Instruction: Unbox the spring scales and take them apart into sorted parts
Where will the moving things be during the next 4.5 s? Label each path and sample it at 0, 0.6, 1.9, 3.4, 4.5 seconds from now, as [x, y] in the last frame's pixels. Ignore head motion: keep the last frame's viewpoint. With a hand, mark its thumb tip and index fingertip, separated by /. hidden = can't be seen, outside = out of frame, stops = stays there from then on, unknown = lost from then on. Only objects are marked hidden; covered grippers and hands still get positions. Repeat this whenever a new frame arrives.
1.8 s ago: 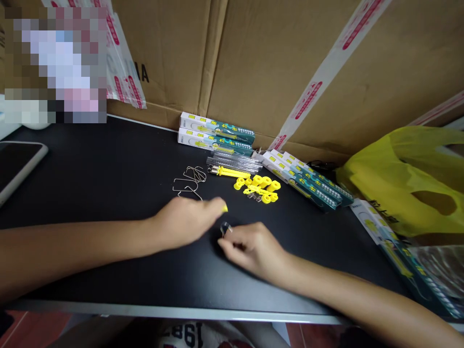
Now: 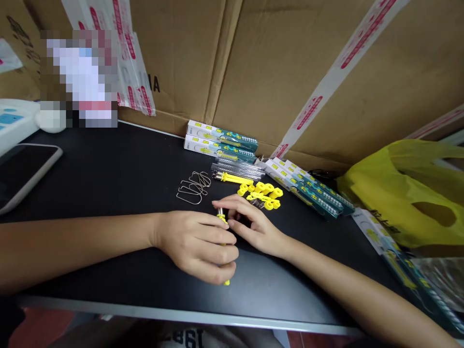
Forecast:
yellow plastic rod: [225, 246] [227, 245] [237, 212] [235, 226] [238, 206]
yellow plastic collar cap: [223, 221] [225, 219] [244, 210] [245, 197] [244, 197]
left hand: [222, 268]/[224, 271] [225, 260]/[228, 267] [214, 216]/[217, 217] [222, 227]/[221, 223] [223, 214]/[235, 202]
right hand: [230, 222]/[215, 207] [226, 222]/[217, 216] [239, 219]/[246, 206] [245, 202]/[243, 196] [244, 210]/[240, 206]

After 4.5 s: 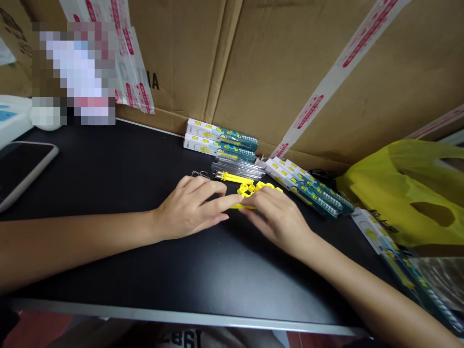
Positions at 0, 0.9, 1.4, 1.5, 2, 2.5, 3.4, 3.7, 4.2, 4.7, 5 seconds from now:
yellow plastic rod: [238, 206] [237, 178] stops
white and teal carton: [222, 132] [222, 132] [222, 132] [222, 132] [222, 134] [249, 150] [261, 220] [266, 224] [265, 223] [260, 222] [264, 226]
left hand: [224, 214]/[236, 202] [225, 231]/[229, 228] [223, 233]/[228, 231] [222, 234]/[229, 232] [222, 235]/[227, 232] [221, 228]/[228, 224] [223, 213]/[229, 196] [221, 215]/[232, 203] [219, 220]/[233, 207] [209, 220]/[228, 210] [207, 214]/[231, 211]
right hand: [244, 209]/[241, 206] [244, 175]/[243, 173] [239, 155]/[236, 148] [236, 148]/[234, 137] [231, 143]/[230, 134] [269, 166]/[269, 150] [271, 242]/[266, 215] [277, 237]/[269, 215] stops

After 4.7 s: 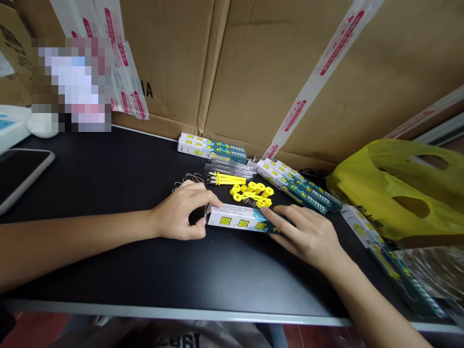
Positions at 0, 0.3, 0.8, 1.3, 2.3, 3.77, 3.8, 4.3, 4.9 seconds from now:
white and teal carton: [249, 218] [252, 222] [259, 213] [257, 223] [255, 238] [328, 194] [329, 193] [317, 205] [390, 161]
yellow and clear spring scale: hidden hidden hidden hidden hidden [224, 197] [222, 198] [216, 214] [238, 186]
left hand: [201, 219]/[219, 209] [199, 213]/[222, 210] [208, 204]/[213, 206] [213, 212]/[217, 215] [207, 237]/[221, 244] [207, 183]/[203, 192] [205, 181]/[200, 192] [220, 223]/[226, 210] [218, 203]/[220, 192]
right hand: [270, 228]/[263, 210] [269, 231]/[261, 211] [269, 228]/[266, 206] [271, 237]/[263, 214] [269, 256]/[257, 232] [399, 192]/[366, 171] [400, 190]/[369, 170] [382, 207]/[364, 184] outside/[462, 164]

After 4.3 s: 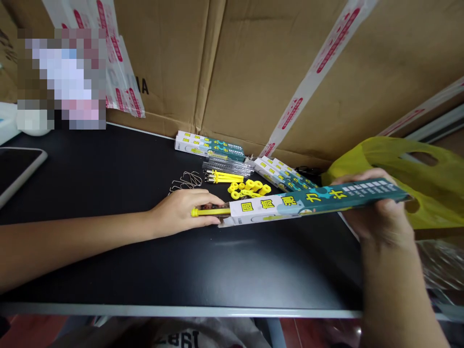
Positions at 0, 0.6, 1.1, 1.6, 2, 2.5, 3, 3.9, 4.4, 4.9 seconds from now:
white and teal carton: [313, 201] [383, 158] [299, 166] [297, 166] [304, 168] [299, 169] stops
yellow and clear spring scale: [215, 212] [236, 184] [238, 236] [237, 240] [235, 239] [235, 238] [232, 218] [205, 220] [203, 216] [201, 217]
yellow plastic nut: hidden [281, 169] [285, 255] [283, 263] [281, 263] [278, 260] [266, 251] [246, 238] [242, 228] [242, 229]
left hand: [218, 221]/[224, 208] [216, 201]/[218, 190] [217, 236]/[226, 225] [217, 238]/[226, 227] [216, 238]/[226, 228] [216, 236]/[226, 226] [217, 222]/[222, 212] [219, 235]/[233, 215] [219, 226]/[226, 214] [217, 227]/[224, 214]
right hand: [376, 202]/[358, 180] [455, 176]/[450, 160] [322, 182]/[330, 171] [317, 185]/[321, 178] [326, 189]/[330, 183] [323, 189]/[327, 180] [247, 233]/[242, 221] [227, 246]/[246, 235] [239, 232]/[245, 239] [240, 233]/[246, 241]

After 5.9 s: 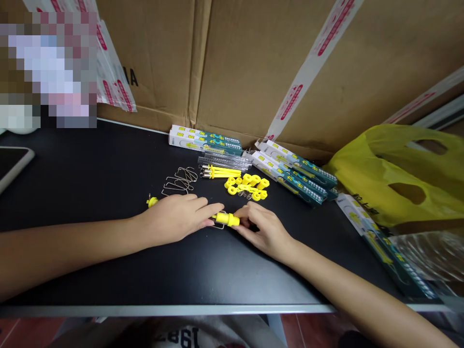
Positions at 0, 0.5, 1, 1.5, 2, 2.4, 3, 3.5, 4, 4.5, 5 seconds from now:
right hand: [234, 228]/[235, 224] [233, 229]/[235, 225] [233, 227]/[234, 227] [235, 217]/[235, 219] [234, 220]/[237, 222] [235, 220]/[233, 218] [235, 222]/[233, 218] [233, 224]/[235, 217] [232, 228]/[235, 215] [233, 229]/[234, 217] [230, 229]/[235, 212]

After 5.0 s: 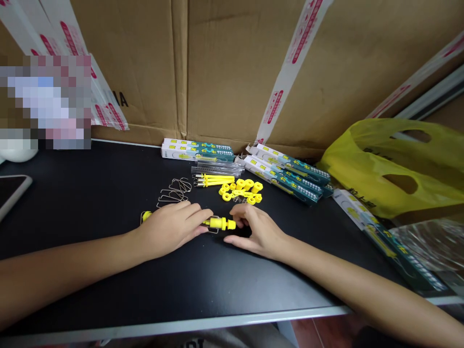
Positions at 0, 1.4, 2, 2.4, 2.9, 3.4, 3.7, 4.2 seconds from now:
yellow plastic nut: [231, 224] [235, 225] [262, 208] [259, 205] stops
left hand: [206, 227]/[210, 216] [207, 225]/[210, 215] [205, 224]/[210, 214] [205, 225]/[211, 214] [207, 230]/[214, 216] [204, 221]/[208, 212] [203, 216]/[209, 208] [206, 226]/[206, 214]
right hand: [226, 237]/[229, 219] [234, 231]/[237, 228] [261, 209]/[267, 208] [248, 210]/[257, 205] [226, 236]/[227, 227] [216, 231]/[224, 233] [213, 223]/[219, 229] [219, 235]/[219, 236]

